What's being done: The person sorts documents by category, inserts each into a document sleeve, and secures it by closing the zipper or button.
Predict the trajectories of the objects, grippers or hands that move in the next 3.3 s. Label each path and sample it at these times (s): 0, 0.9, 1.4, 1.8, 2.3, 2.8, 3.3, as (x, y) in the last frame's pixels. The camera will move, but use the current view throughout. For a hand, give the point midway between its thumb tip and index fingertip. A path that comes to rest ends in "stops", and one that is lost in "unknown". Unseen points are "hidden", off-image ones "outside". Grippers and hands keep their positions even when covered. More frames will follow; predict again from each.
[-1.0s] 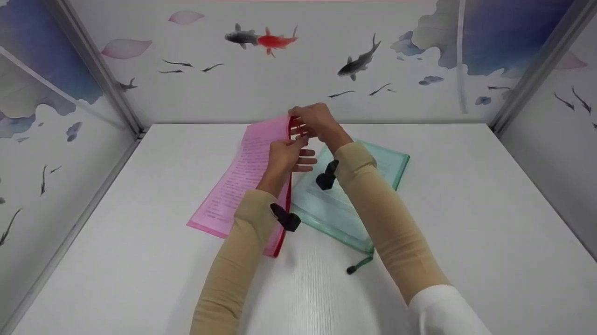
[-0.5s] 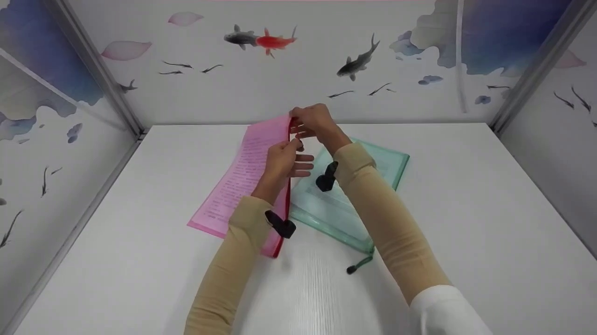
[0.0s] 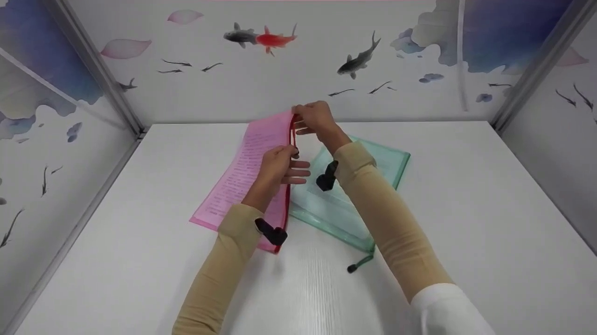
pink zippered document sleeve: (251, 180) (263, 175) (265, 172) (274, 167) (277, 163) stops
left hand: (302, 153) (298, 196) (296, 215) (299, 240) (300, 258) (290, 266) (278, 254)
right hand: (297, 113) (309, 106) (312, 104) (318, 97) (320, 88) (325, 86) (328, 102)

